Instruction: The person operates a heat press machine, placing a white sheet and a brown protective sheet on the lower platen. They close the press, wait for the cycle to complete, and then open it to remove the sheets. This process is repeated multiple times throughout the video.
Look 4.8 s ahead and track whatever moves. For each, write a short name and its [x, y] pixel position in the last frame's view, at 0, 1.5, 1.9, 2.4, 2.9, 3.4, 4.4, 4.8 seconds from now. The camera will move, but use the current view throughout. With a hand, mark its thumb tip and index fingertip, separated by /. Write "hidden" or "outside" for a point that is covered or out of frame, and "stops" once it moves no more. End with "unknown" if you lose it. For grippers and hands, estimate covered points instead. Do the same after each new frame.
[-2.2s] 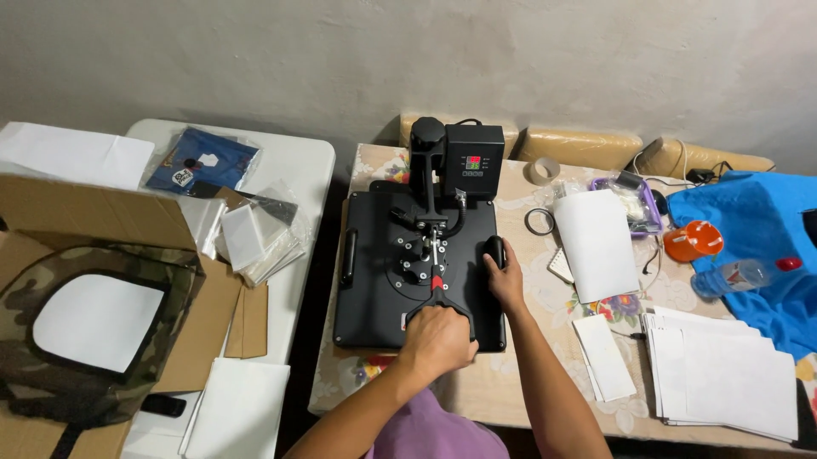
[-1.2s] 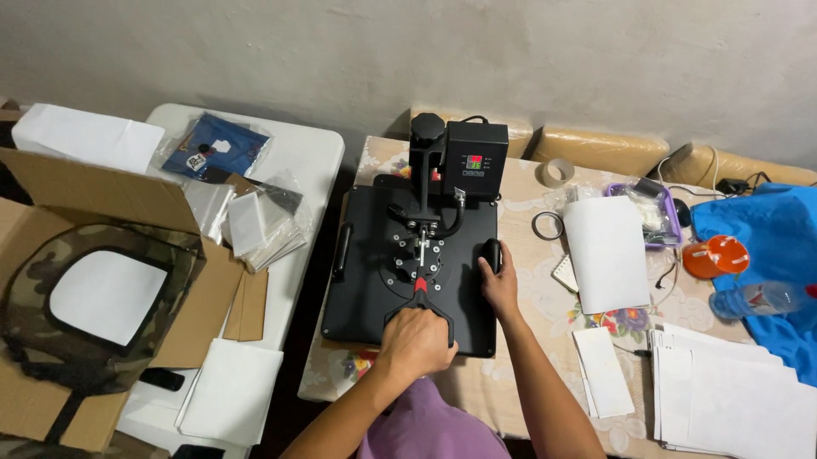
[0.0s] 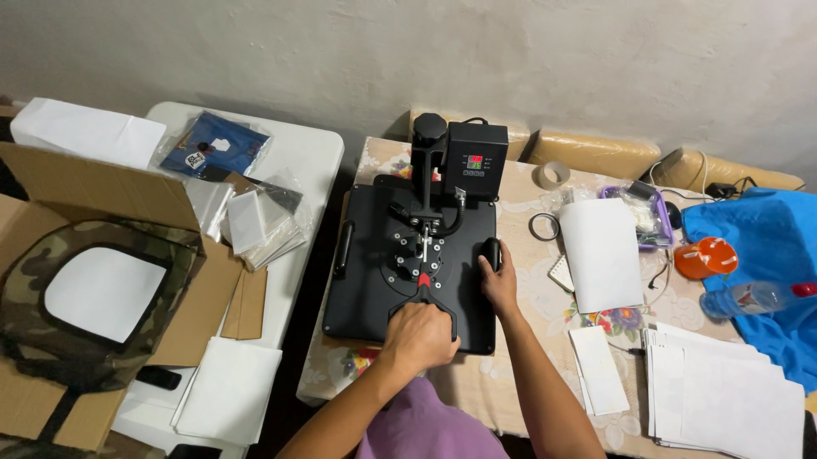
black swing-away heat press: [417, 251] [417, 251] [418, 253] [419, 252] [418, 250] [416, 247] [349, 190] [344, 174]
left hand: [453, 337]/[433, 340] [448, 339]/[431, 343] [444, 327]/[440, 332] [451, 315]/[456, 308] [485, 178]/[471, 161] [471, 128]/[458, 117] [347, 255]/[349, 247] [339, 310]/[323, 305]
right hand: [480, 257]/[499, 242] [481, 257]/[500, 242] [482, 257]/[500, 239] [483, 256]/[502, 238] [485, 255]/[502, 237] [491, 268]/[508, 251] [482, 309]/[490, 295] [485, 318]/[495, 313]

